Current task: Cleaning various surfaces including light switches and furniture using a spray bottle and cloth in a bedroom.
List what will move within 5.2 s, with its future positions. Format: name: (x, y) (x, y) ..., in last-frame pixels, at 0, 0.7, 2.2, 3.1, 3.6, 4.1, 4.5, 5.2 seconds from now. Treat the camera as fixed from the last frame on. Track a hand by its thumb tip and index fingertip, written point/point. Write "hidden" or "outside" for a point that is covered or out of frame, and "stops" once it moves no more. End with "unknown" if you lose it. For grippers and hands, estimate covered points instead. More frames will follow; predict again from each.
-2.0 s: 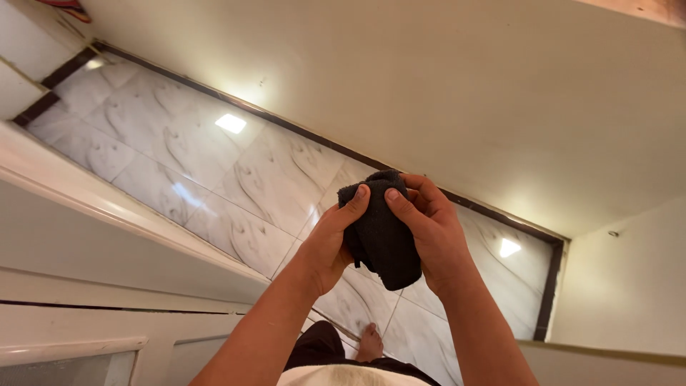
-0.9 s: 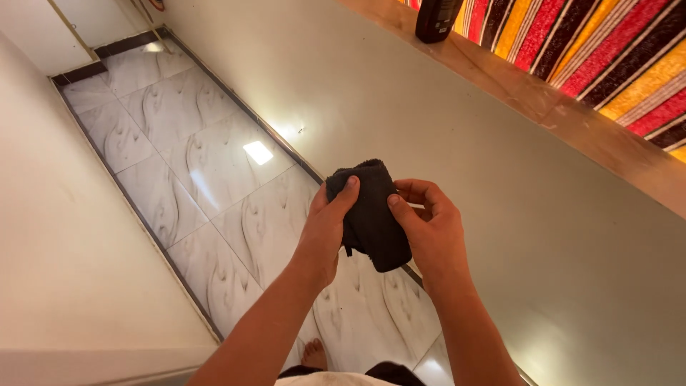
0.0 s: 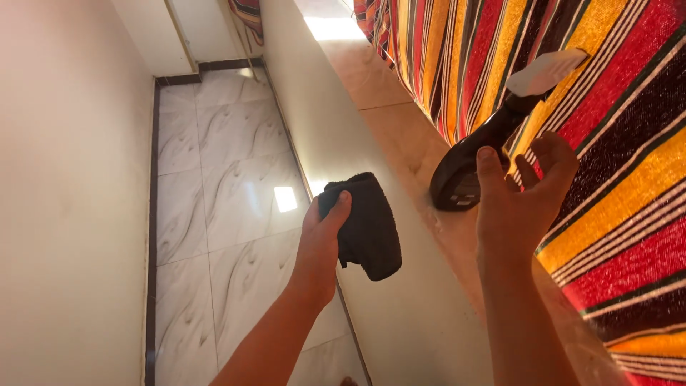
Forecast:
dark folded cloth: (366, 225) (299, 228) hidden hidden hidden hidden hidden hidden
dark spray bottle with white trigger head: (488, 145) (416, 125) outside hidden hidden outside outside outside
left hand: (342, 192)/(352, 195) (268, 205)/(278, 204) unknown
right hand: (483, 156)/(537, 139) (382, 103)/(392, 81) unknown

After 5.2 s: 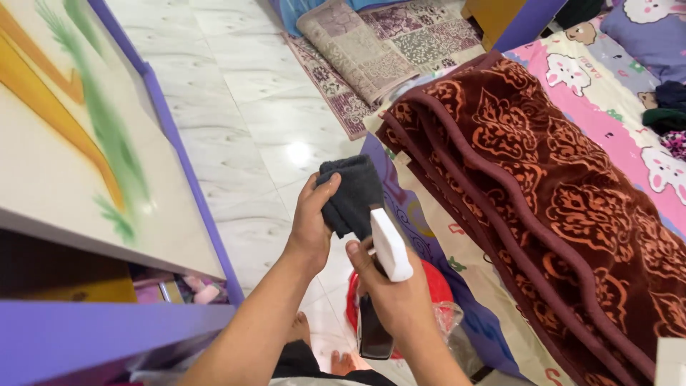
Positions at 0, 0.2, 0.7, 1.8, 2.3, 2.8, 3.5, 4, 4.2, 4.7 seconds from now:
dark folded cloth: (353, 194) (334, 157) (302, 78) outside outside outside outside outside outside outside
dark spray bottle with white trigger head: (382, 287) (365, 247) (334, 162) outside outside outside outside outside outside outside
left hand: (335, 175)/(345, 170) (311, 137)/(322, 134) (272, 58)/(292, 56) outside outside outside outside outside outside outside
right hand: (347, 246)/(359, 266) (338, 207)/(350, 227) (314, 118)/(319, 126) outside outside outside outside outside outside outside

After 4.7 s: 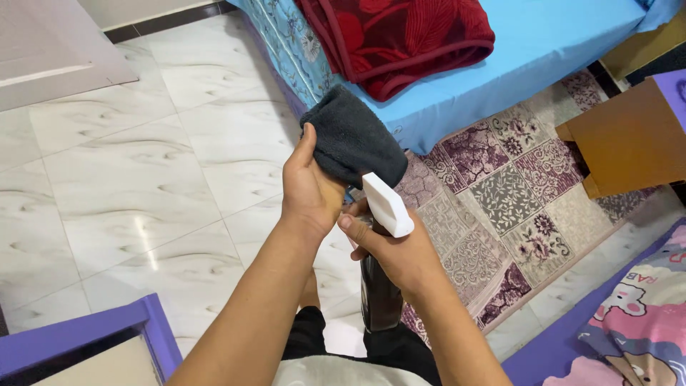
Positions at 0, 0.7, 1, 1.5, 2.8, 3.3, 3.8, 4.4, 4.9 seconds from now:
dark folded cloth: (355, 139) (443, 209) (542, 352) outside outside outside outside outside outside
dark spray bottle with white trigger head: (382, 257) (486, 365) outside outside outside outside outside outside outside
left hand: (306, 125)/(337, 112) (405, 180)/(432, 168) (529, 323)/(545, 310) outside outside outside outside outside outside
right hand: (341, 221)/(351, 218) (462, 293)/(465, 285) outside outside outside outside outside outside outside

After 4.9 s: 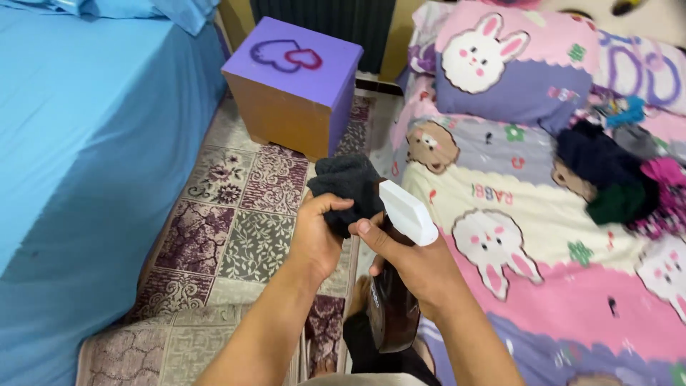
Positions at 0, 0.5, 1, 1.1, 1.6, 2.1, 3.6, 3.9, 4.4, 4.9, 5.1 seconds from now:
dark folded cloth: (347, 189) (353, 61) (313, 14) (305, 9) outside (274, 19) (260, 61) (241, 145) (245, 332) outside outside
dark spray bottle with white trigger head: (398, 270) (411, 99) (373, 43) (363, 30) (325, 13) (302, 12) outside hidden hidden hidden hidden
left hand: (342, 202)/(345, 175) (347, 68)/(346, 56) (300, 14)/(300, 12) (294, 7)/(294, 5) outside (268, 15)/(267, 20) (246, 57)/(236, 64) (225, 152)/(212, 160) (240, 367)/(227, 382) outside outside
right hand: (362, 224)/(365, 211) (378, 84)/(382, 94) (351, 41)/(356, 45) (344, 30)/(349, 31) (318, 15)/(324, 16) (304, 27)/(301, 20) (249, 40)/(238, 51) (235, 124)/(219, 139) (233, 313)/(224, 332) outside outside

